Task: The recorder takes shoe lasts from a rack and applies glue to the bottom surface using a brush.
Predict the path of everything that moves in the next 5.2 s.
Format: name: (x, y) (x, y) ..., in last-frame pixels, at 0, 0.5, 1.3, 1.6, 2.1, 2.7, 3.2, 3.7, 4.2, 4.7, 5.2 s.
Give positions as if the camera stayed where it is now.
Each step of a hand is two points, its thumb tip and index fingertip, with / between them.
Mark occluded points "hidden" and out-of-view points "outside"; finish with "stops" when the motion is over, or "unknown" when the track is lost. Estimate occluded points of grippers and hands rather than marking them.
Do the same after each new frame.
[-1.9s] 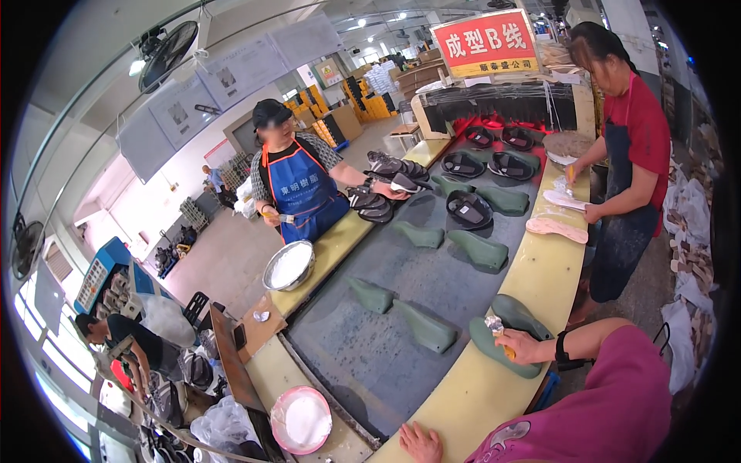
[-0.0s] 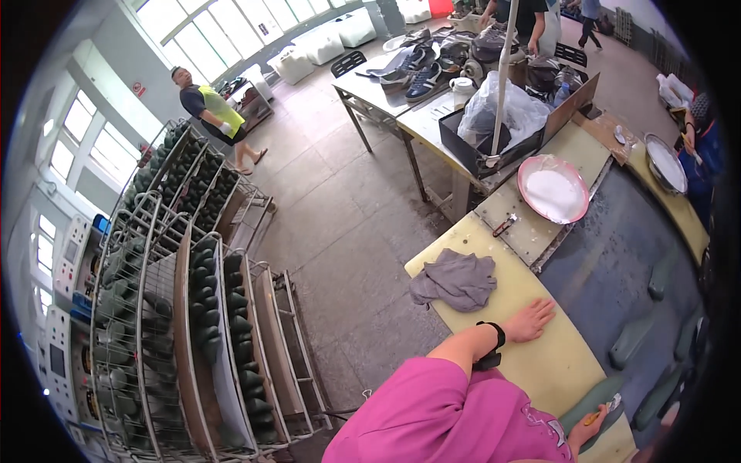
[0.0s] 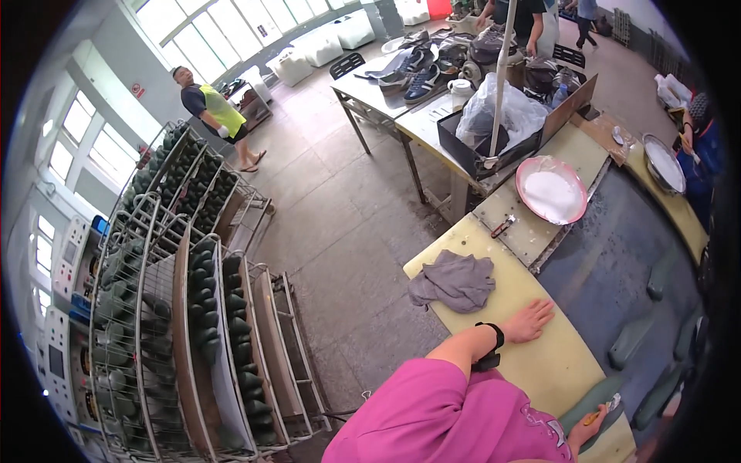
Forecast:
yellow-handled glue brush: (602, 410) (601, 411) (600, 406) (592, 398) (591, 373) (590, 429) (578, 385) (572, 377) (576, 383) (630, 376) (579, 384)
green shoe last: (588, 405) (588, 405) (588, 405) (588, 405) (577, 367) (574, 365) (575, 355) (563, 335) (558, 343) (597, 367) (572, 350)
left hand: (541, 332)/(552, 312) (535, 335)/(549, 316) (539, 336)/(552, 317) (539, 335)/(549, 315) (554, 378)/(565, 345) (543, 348)/(560, 328) (563, 349)/(570, 323) (548, 329)/(552, 299) (547, 336)/(550, 316) (559, 360)/(580, 342) (549, 340)/(560, 322)
right hand: (591, 417)/(601, 406) (584, 421)/(593, 411) (587, 417)/(596, 407) (578, 407)/(587, 397) (582, 376)/(590, 370) (575, 428)/(589, 424) (559, 390)/(574, 383) (553, 381)/(568, 373) (565, 383)/(573, 380) (627, 380)/(622, 378) (564, 387)/(573, 381)

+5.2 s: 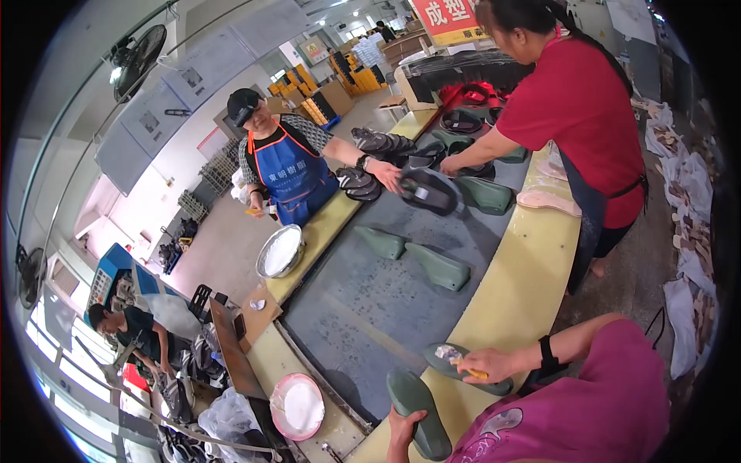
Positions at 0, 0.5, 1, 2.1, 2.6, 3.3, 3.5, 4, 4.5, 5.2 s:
yellow-handled glue brush: (462, 363) (468, 355) (473, 337) (484, 340) (472, 341) (466, 327) (450, 323) (493, 341) (474, 342) (332, 426)
green shoe last: (418, 412) (407, 405) (392, 373) (343, 300) stops
green shoe last: (463, 369) (463, 369) (463, 369) (463, 369) (460, 353) (445, 377) (437, 372) (401, 339) (392, 331) (385, 351)
left hand: (425, 411)/(410, 398) (447, 431)/(425, 414) (434, 403)/(415, 385) (384, 329)/(369, 320) (477, 358)/(452, 353) (450, 373)/(433, 359) (445, 382)/(437, 361) (410, 333)/(402, 326) (418, 349)/(400, 343) outside
right hand: (467, 379)/(460, 372) (478, 373)/(465, 365) (484, 354)/(472, 346) (489, 360)/(481, 352) (472, 350)/(469, 344) (470, 330)/(468, 330) (451, 324)/(451, 328) (490, 342)/(489, 345) (477, 348)/(476, 348) (347, 430)/(337, 431)

